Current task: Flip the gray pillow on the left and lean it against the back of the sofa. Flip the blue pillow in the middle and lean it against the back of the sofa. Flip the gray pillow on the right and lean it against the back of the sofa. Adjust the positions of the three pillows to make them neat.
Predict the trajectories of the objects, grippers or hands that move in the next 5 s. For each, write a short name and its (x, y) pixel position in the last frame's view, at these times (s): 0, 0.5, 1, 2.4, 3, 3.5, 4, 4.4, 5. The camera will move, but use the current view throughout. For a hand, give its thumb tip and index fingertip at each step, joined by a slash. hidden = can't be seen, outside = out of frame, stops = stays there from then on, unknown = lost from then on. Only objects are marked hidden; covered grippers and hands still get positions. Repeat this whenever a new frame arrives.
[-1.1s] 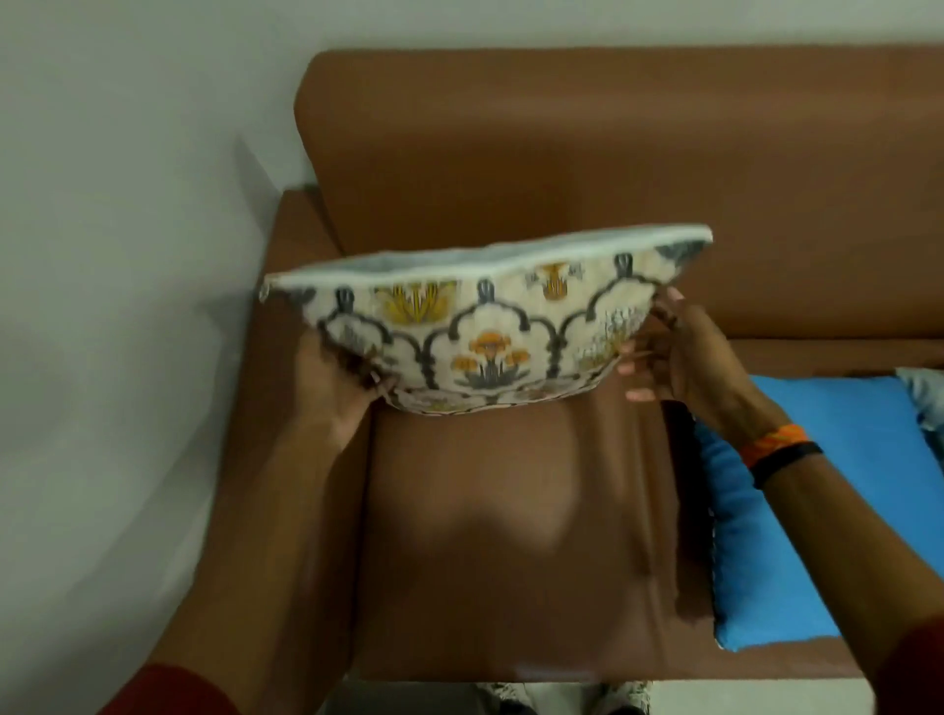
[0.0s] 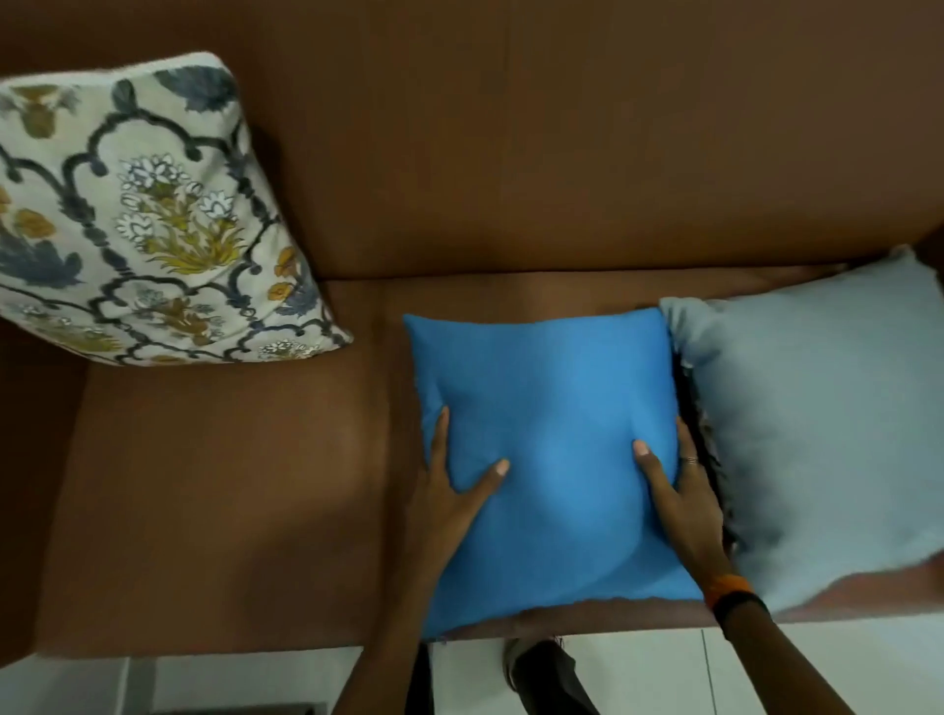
blue pillow with fan pattern: (549, 460) (552, 269) (506, 192) (456, 211) (456, 211) (456, 211) (456, 211) (456, 211) (457, 173)
cream floral pillow with gray back: (823, 427) (823, 427) (823, 427) outside (830, 209) (863, 172) (909, 158) (856, 222) (856, 222)
left hand: (512, 457)/(445, 398) (290, 259)/(353, 271) (495, 252)/(457, 196) outside/(897, 99) (839, 304)/(721, 243) outside outside/(920, 33) (843, 224)/(788, 103) (422, 238)/(271, 138)
right hand: (637, 436)/(669, 406) (788, 199)/(705, 230) (505, 222)/(528, 169) outside outside (887, 285)/(890, 270) outside (916, 335)/(937, 330) (541, 272)/(590, 225)

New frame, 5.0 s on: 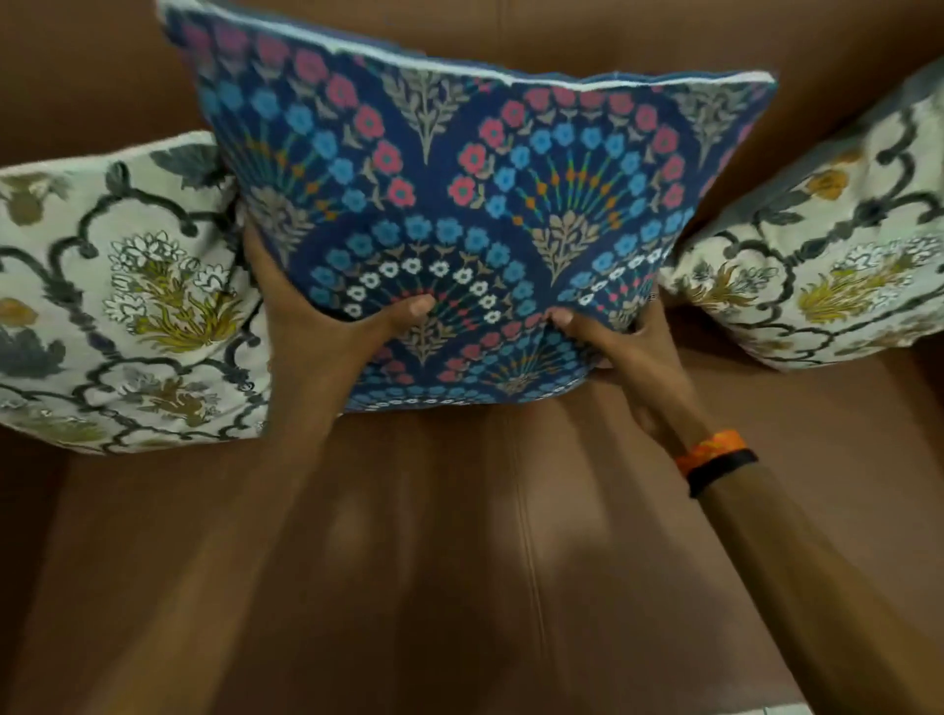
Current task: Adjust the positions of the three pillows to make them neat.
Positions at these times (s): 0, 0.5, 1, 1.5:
cream floral pillow with gray back: (115, 302) (115, 302) (115, 302) (194, 255)
blue pillow with fan pattern: (457, 229) (524, 225) (554, 240) (554, 240)
left hand: (432, 295)/(270, 207) (510, 243)/(397, 98) (205, 329)/(64, 243) outside
right hand: (555, 321)/(598, 270) (563, 341)/(580, 313) (383, 397)/(401, 375) (91, 383)/(157, 344)

